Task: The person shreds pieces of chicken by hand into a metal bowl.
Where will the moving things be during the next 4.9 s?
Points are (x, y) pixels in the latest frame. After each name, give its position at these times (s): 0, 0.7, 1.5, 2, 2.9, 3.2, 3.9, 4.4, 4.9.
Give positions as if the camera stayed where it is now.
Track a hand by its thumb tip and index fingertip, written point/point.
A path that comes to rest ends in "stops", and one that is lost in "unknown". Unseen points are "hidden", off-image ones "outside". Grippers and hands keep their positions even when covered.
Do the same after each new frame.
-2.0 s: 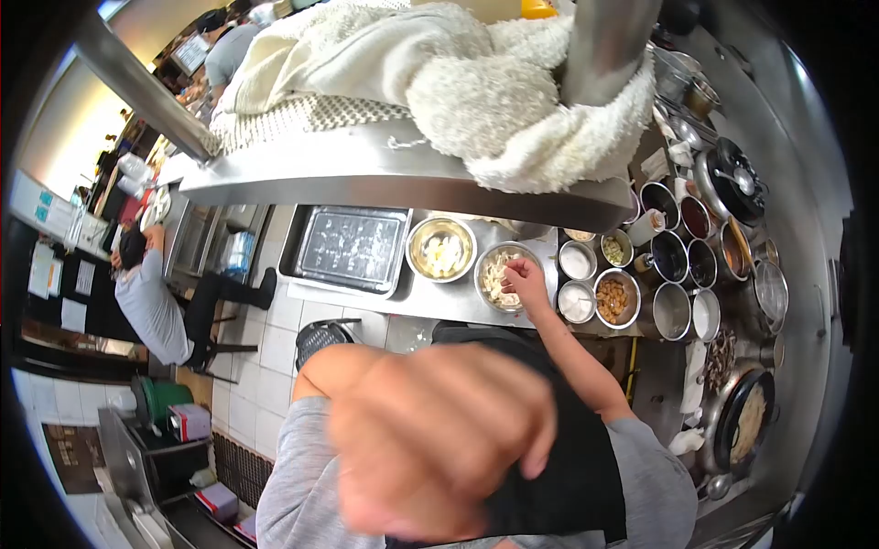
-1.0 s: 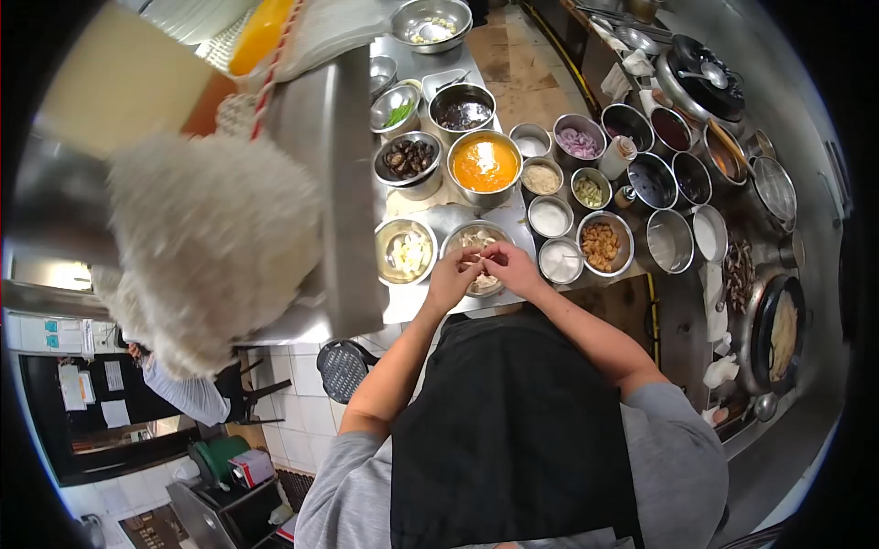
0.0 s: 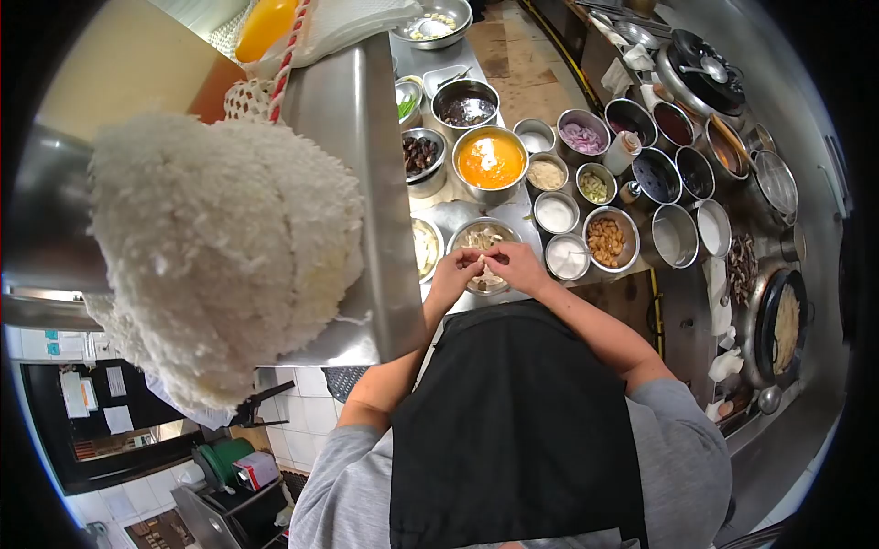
left hand: (481, 265)/(483, 255) (463, 254)/(465, 246) (470, 260)/(467, 254) (472, 269)/(468, 263) (476, 263)/(471, 257) stops
right hand: (489, 259)/(488, 255) (491, 257)/(492, 256) (512, 273)/(510, 267) (511, 317)/(505, 309) (486, 264)/(489, 264) stops

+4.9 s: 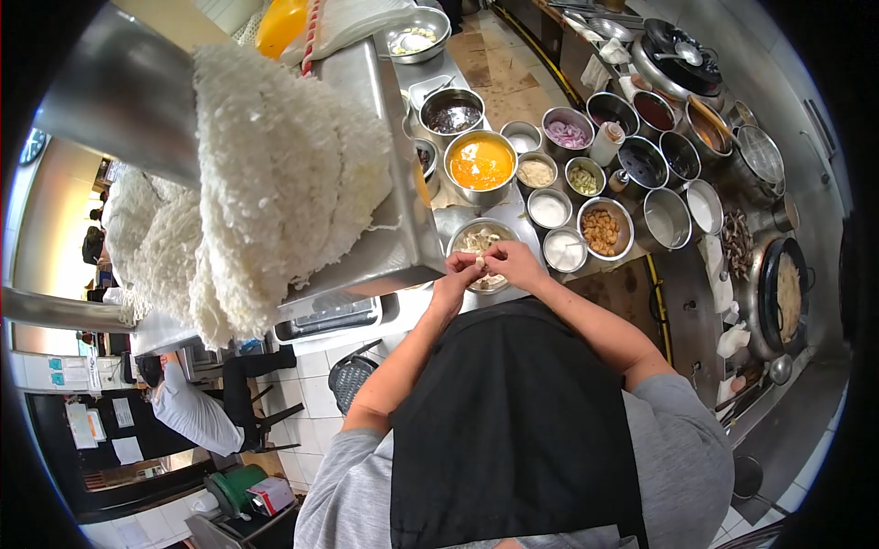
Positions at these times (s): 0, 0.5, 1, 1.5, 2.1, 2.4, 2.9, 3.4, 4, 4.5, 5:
left hand: (478, 263)/(476, 258) (478, 264)/(476, 256) (477, 263)/(476, 255) (477, 262)/(477, 254) (473, 253)/(472, 251) (470, 255)/(469, 254) (465, 251)/(468, 249) (468, 253)/(469, 249) (469, 254)/(473, 247) (478, 260)/(480, 250) (469, 254)/(473, 247)

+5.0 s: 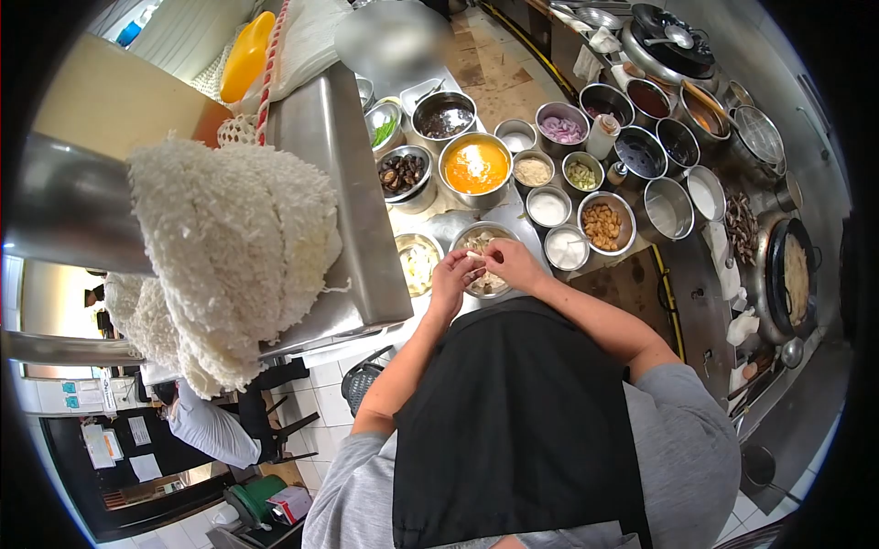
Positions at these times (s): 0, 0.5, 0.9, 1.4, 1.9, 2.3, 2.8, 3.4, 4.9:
left hand: (469, 260)/(473, 252) (463, 259)/(468, 250) (459, 262)/(463, 254) (446, 273)/(441, 259) (475, 269)/(473, 257) (482, 269)/(484, 261) (468, 265)/(471, 257) (482, 264)/(485, 255) (481, 265)/(479, 260)

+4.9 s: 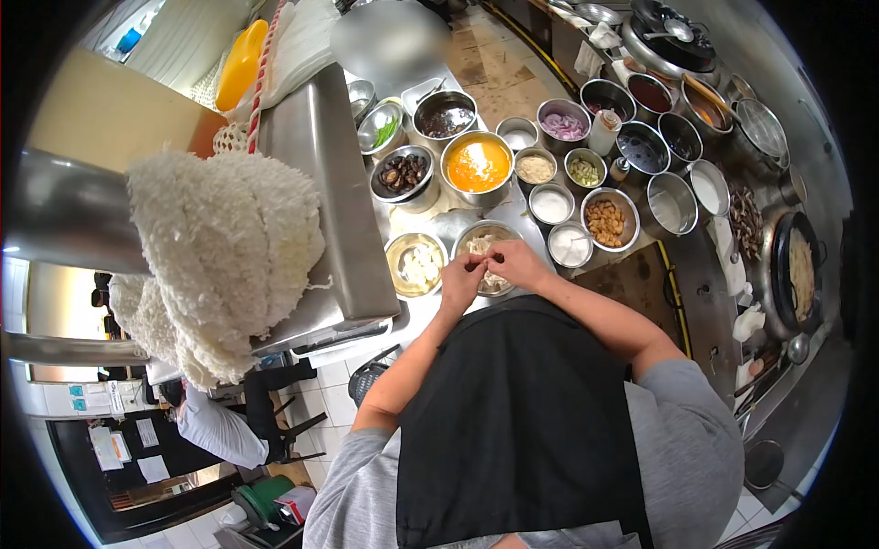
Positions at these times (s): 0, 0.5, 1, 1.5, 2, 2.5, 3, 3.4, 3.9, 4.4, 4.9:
left hand: (484, 264)/(483, 258) (468, 254)/(466, 249) (468, 255)/(467, 249) (473, 257)/(471, 251) (478, 257)/(479, 254) (474, 258)/(477, 254) (476, 258)/(478, 252) stops

